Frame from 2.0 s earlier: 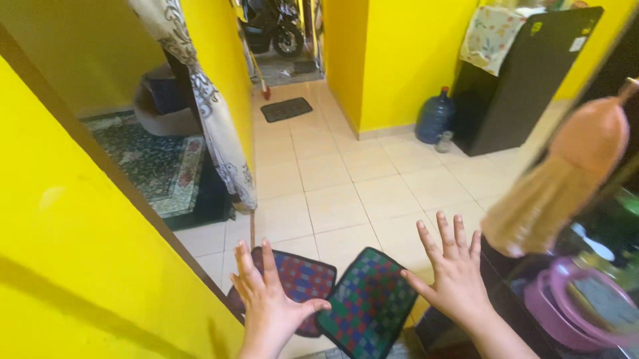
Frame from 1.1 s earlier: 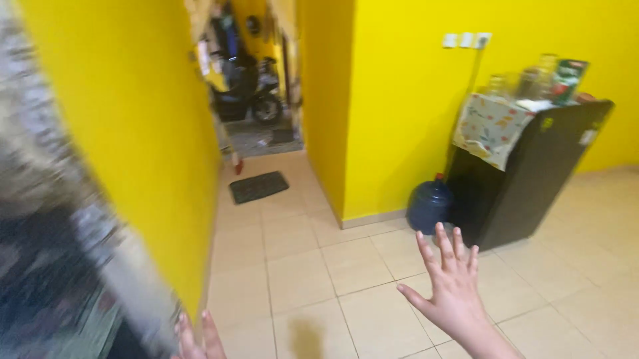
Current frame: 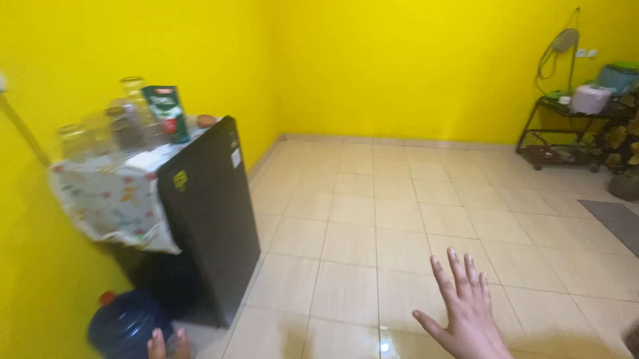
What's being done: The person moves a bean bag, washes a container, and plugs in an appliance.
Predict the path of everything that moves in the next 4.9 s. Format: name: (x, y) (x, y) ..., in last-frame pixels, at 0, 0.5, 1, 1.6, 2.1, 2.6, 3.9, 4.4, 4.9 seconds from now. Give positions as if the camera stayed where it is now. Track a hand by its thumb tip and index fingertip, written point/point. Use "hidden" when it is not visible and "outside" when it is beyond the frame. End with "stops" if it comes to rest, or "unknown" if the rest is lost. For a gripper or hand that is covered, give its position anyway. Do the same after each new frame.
left hand: (207, 331)/(191, 317) (404, 185)/(393, 132) (462, 145)/(464, 130) (521, 129)/(521, 117) (541, 116)/(539, 106) (551, 104)/(553, 97) (552, 109)/(552, 108) (549, 115)/(547, 115) (575, 89)/(573, 88)
right hand: (417, 307)/(434, 250) (480, 213)/(503, 178) (512, 161)/(532, 137) (539, 147)/(549, 137) (571, 130)/(580, 120) (577, 111)/(586, 106) (582, 85)/(585, 77) (578, 92)/(578, 87) (585, 80)/(586, 80)

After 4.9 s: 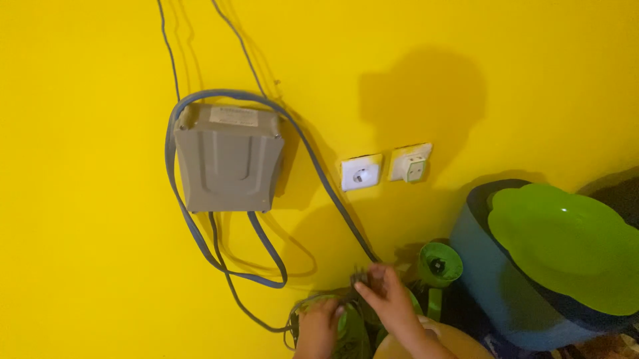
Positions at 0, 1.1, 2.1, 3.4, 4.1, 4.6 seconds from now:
black power plug with cord: (360, 278) (356, 183) stops
green scalloped plastic bowl: (567, 244) (567, 244) (567, 244) (567, 244) (539, 232) (278, 357)
left hand: (342, 313)/(340, 304) (358, 239)/(346, 209) (309, 219)/(277, 196) (388, 275)/(363, 225) (424, 313)/(390, 272) outside
right hand: (361, 287)/(369, 271) (350, 197)/(361, 189) (310, 191)/(316, 173) (413, 256)/(432, 240) (565, 268)/(577, 259) outside/(352, 343)

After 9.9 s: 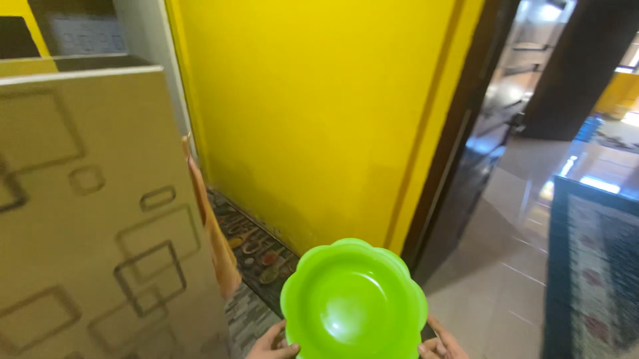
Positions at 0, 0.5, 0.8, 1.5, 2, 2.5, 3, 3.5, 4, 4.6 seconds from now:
green scalloped plastic bowl: (353, 303) (312, 209) (274, 178) (209, 141) (135, 132) (8, 84) outside outside outside outside
left hand: (293, 336)/(294, 321) (276, 232)/(274, 228) (246, 198)/(240, 199) (188, 149)/(182, 150) (120, 159)/(107, 161) (18, 114)/outside outside outside outside (34, 172)/(20, 175)
right hand: (421, 347)/(428, 318) (361, 235)/(362, 218) (311, 189)/(311, 181) (238, 151)/(238, 151) (165, 123)/(157, 121) (59, 85)/(52, 78) outside outside outside (55, 163)/(20, 165)

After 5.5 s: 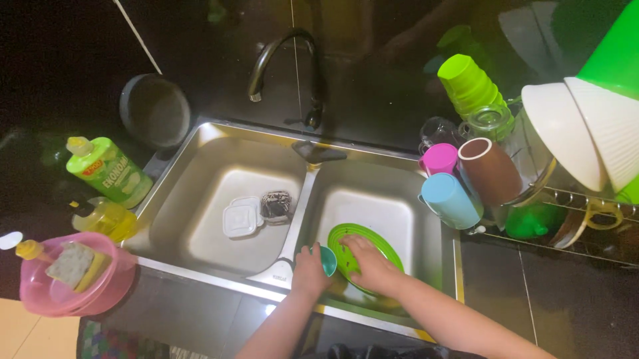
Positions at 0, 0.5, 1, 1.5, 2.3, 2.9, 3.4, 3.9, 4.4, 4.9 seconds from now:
dirty green plate: (363, 255) (362, 256) (370, 261) (392, 275) stops
left hand: (328, 280)/(315, 241) (319, 270)/(320, 245) (363, 293)/(350, 227) outside outside outside outside unknown
right hand: (354, 274)/(341, 240) (356, 270)/(349, 235) (404, 292)/(405, 251) outside unknown

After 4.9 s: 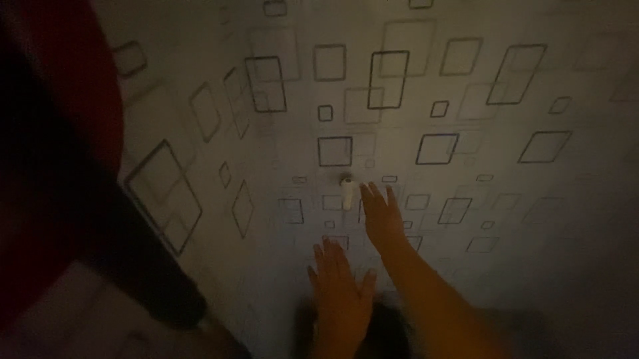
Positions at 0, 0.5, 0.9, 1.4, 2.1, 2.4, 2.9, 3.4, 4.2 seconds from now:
left hand: (372, 270)/(333, 243) (375, 282)/(330, 246) outside/(354, 314) outside unknown
right hand: (371, 214)/(363, 190) (367, 226)/(362, 196) (372, 347)/(390, 285) outside unknown

